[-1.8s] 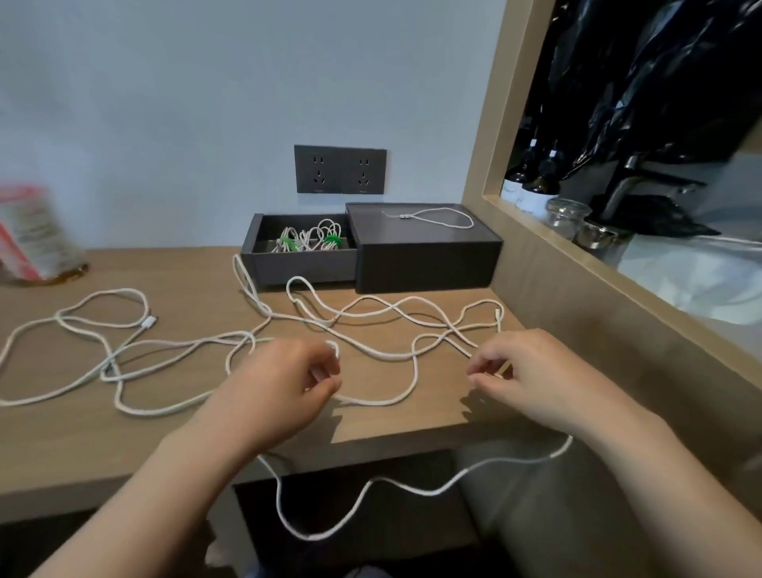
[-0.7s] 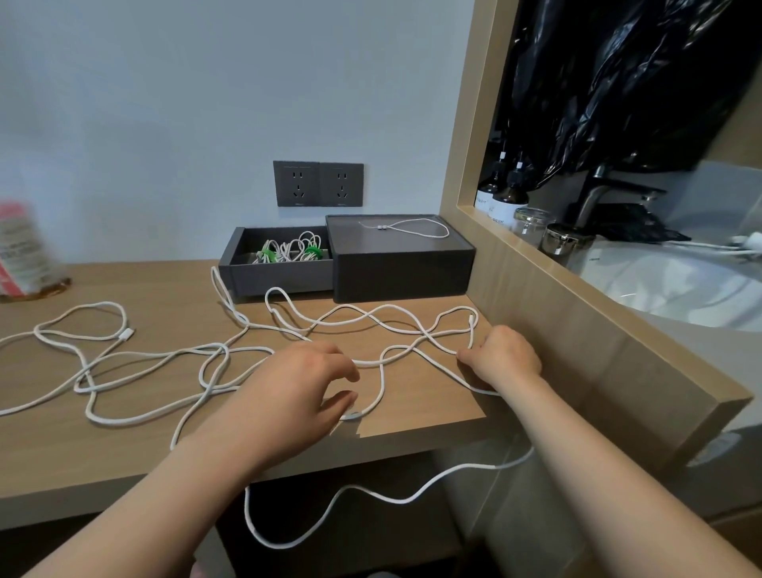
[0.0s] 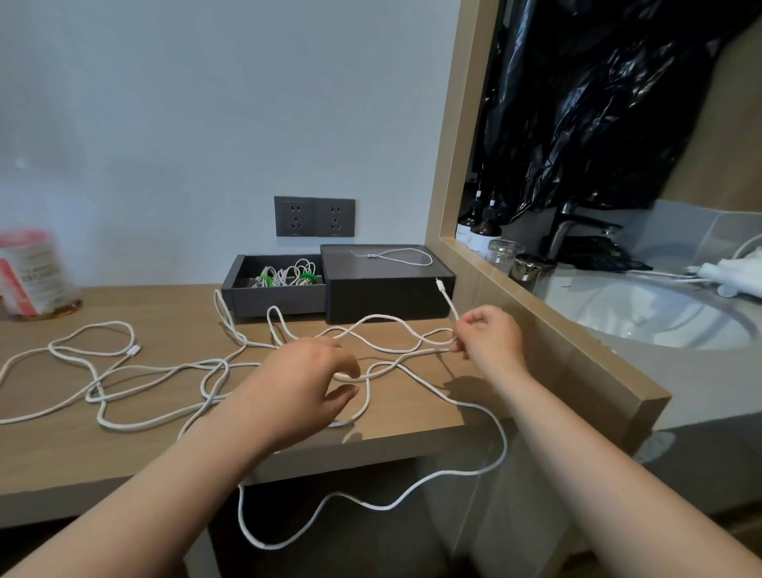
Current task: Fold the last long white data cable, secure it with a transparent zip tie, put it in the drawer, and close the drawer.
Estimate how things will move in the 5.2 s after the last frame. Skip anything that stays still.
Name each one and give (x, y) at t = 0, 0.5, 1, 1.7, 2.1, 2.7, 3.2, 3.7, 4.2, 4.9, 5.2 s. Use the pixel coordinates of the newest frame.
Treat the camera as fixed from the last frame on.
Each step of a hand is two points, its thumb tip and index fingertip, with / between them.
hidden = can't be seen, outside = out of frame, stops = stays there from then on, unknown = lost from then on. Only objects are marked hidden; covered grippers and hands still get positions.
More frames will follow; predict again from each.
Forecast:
long white data cable: (393, 364) (377, 367) (330, 312) (350, 267) (319, 206) (311, 201) (301, 214) (300, 221) (303, 227) (301, 247) (302, 241)
left hand: (364, 378)/(368, 366) (350, 307)/(349, 289) (331, 273)/(330, 243) (296, 218)/(304, 223) (302, 213)/(316, 219) (280, 199)/(290, 184) (273, 198)/(277, 201) (272, 194)/(288, 206) (266, 201)/(270, 204) (264, 201)/(276, 205) (269, 208)/(283, 212)
right hand: (462, 326)/(459, 325) (435, 267)/(420, 268) (361, 245)/(357, 244) (349, 215)/(337, 216) (331, 208)/(332, 214) (333, 213)/(330, 218) (316, 225)/(309, 228) (313, 226)/(312, 231) (322, 233)/(320, 238) (325, 251)/(325, 256) (334, 237)/(334, 242)

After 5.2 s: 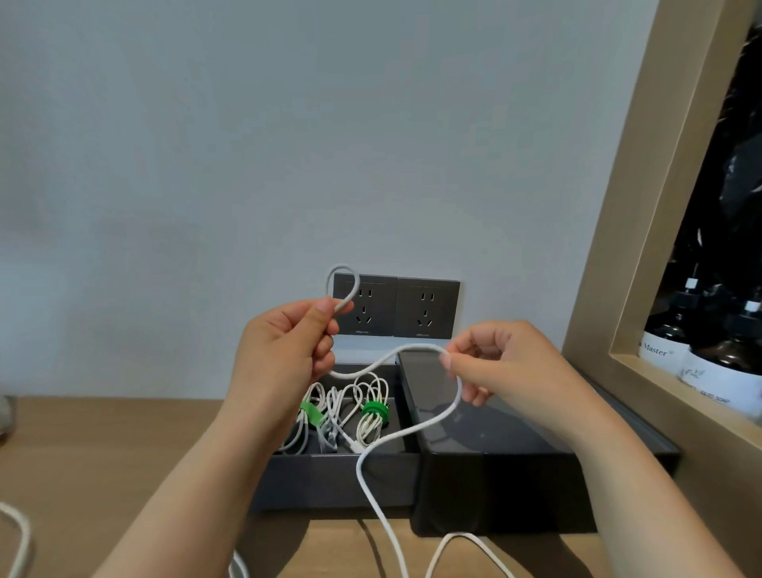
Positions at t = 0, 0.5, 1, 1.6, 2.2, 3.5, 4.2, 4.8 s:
long white data cable: (381, 361) (387, 332) (395, 332) (412, 338) (406, 352) (348, 305) (366, 321) (399, 334)
left hand: (327, 299)/(351, 307) (352, 321)/(376, 301) (379, 332)/(411, 311) (407, 351)/(430, 363) (411, 365)/(429, 379) (341, 301)/(362, 300) (359, 324)/(382, 322) (387, 340)/(412, 341)
right hand: (444, 359)/(443, 370) (438, 333)/(425, 335) (432, 318)/(422, 319) (441, 316)/(426, 314) (434, 326)/(417, 327) (429, 380)/(434, 387) (455, 339)/(450, 341) (449, 318)/(445, 327)

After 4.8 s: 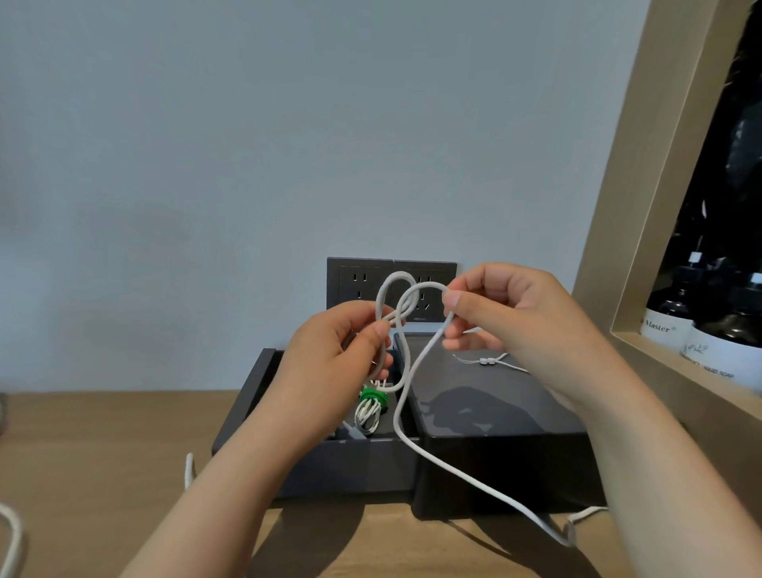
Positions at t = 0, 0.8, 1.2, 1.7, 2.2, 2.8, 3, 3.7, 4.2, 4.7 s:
long white data cable: (394, 316) (418, 327) (428, 329) (442, 338) (425, 335) (410, 326) (413, 328) (392, 316) (342, 279) (352, 300)
left hand: (382, 322)/(408, 323) (412, 330)/(442, 338) (418, 332)/(451, 345) (428, 339)/(459, 360) (418, 334)/(427, 374) (400, 320)/(404, 360) (405, 322)/(409, 363) (399, 318)/(400, 350) (346, 280)/(356, 312) (353, 300)/(355, 326)
right hand: (446, 298)/(441, 307) (447, 292)/(434, 291) (455, 284)/(433, 304) (456, 283)/(451, 302) (451, 287)/(440, 301) (446, 289)/(436, 287) (448, 285)/(428, 295) (441, 283)/(425, 284) (417, 430)/(422, 440) (418, 329)/(437, 360)

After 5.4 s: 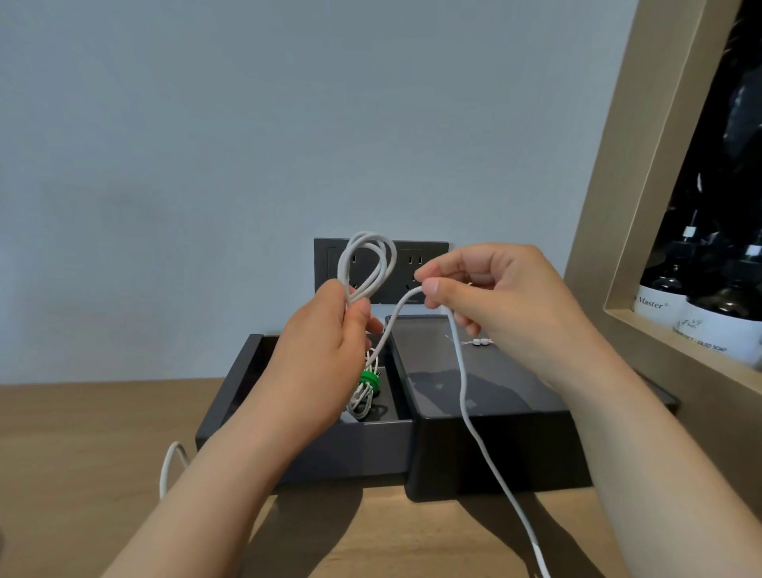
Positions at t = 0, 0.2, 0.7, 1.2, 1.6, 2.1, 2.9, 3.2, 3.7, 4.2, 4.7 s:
long white data cable: (357, 292) (360, 295) (402, 312) (417, 322) (426, 329) (427, 330) (324, 261) (312, 256) (332, 269) (367, 289) (348, 283)
left hand: (361, 290)/(371, 311) (369, 294)/(375, 313) (409, 319)/(416, 336) (432, 338)/(435, 350) (448, 344)/(464, 336) (439, 338)/(436, 361) (335, 262)/(350, 282) (325, 256)/(339, 276) (337, 272)/(347, 291) (374, 291)/(379, 312) (355, 285)/(356, 309)
right hand: (427, 282)/(416, 280) (426, 296)/(410, 280) (439, 261)/(432, 260) (438, 269)/(428, 267) (441, 266)/(430, 265) (442, 268)/(431, 266) (372, 398)/(379, 397) (396, 413)/(418, 424) (449, 382)/(483, 398) (450, 331)/(461, 343) (464, 371)/(458, 374)

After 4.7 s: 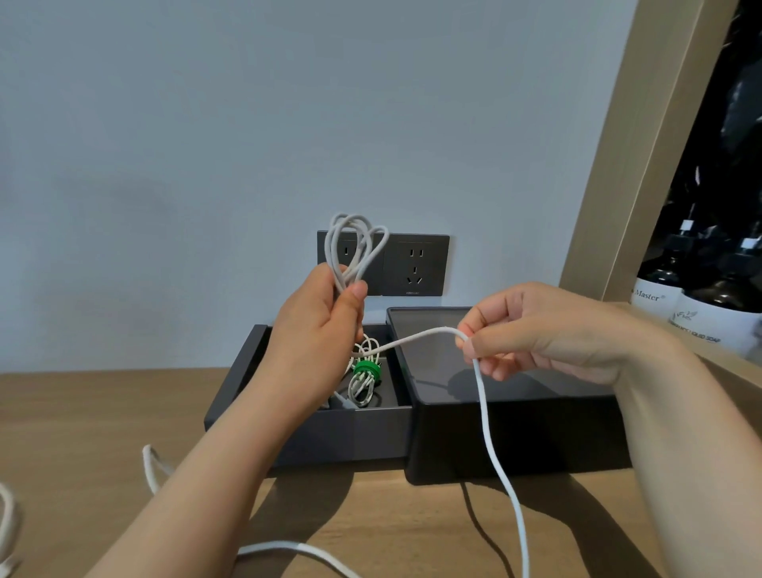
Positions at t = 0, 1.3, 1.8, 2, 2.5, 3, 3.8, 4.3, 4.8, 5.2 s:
long white data cable: (350, 274) (421, 325) (371, 288) (337, 266) (312, 254) (315, 256) (347, 279) (398, 307) (419, 324) (424, 329)
left hand: (357, 276)/(358, 300) (431, 332)/(454, 344) (385, 289)/(401, 314) (349, 264)/(369, 281) (326, 249)/(342, 266) (323, 251)/(344, 272) (356, 284)/(366, 303) (404, 307)/(424, 325) (426, 329)/(444, 342) (435, 339)/(442, 354)
right hand: (462, 359)/(456, 362) (441, 273)/(430, 264) (439, 267)/(434, 256) (420, 313)/(414, 319) (407, 373)/(408, 380) (474, 349)/(470, 356) (448, 276)/(456, 299) (441, 264)/(445, 277) (435, 276)/(441, 285) (435, 274)/(440, 283)

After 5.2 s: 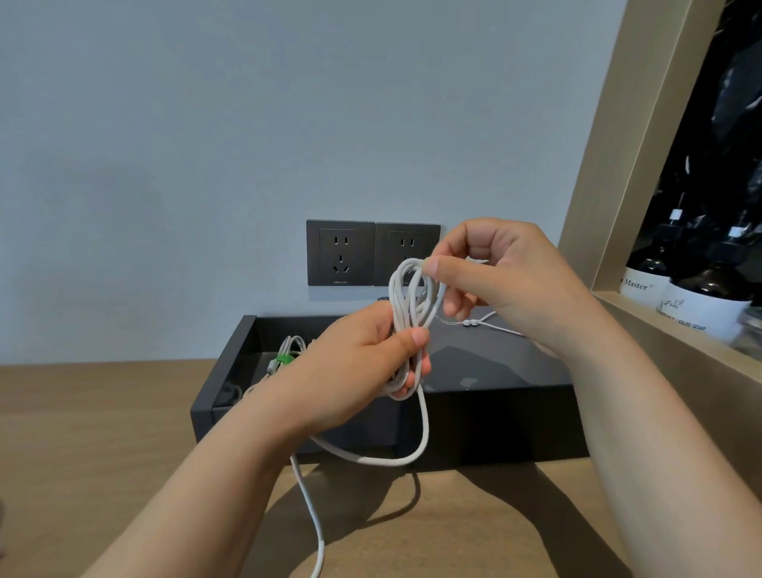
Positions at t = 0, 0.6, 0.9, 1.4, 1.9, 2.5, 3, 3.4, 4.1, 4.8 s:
long white data cable: (413, 317) (312, 247) (308, 239) (309, 239) (302, 246) (330, 263) (332, 266) (336, 272) (359, 289) (403, 317)
left hand: (424, 327)/(431, 342) (327, 246)/(353, 267) (318, 238)/(350, 254) (319, 235)/(339, 248) (314, 242)/(332, 259) (334, 262)/(346, 282) (333, 265)/(344, 284) (340, 271)/(349, 288) (364, 288)/(374, 305) (417, 325)/(428, 344)
right hand: (424, 262)/(430, 271) (432, 254)/(431, 267) (366, 334)/(370, 346) (394, 326)/(397, 341) (395, 339)/(393, 359) (445, 323)/(467, 346) (463, 281)/(466, 295) (466, 268)/(456, 270) (430, 265)/(426, 271) (422, 267)/(419, 264)

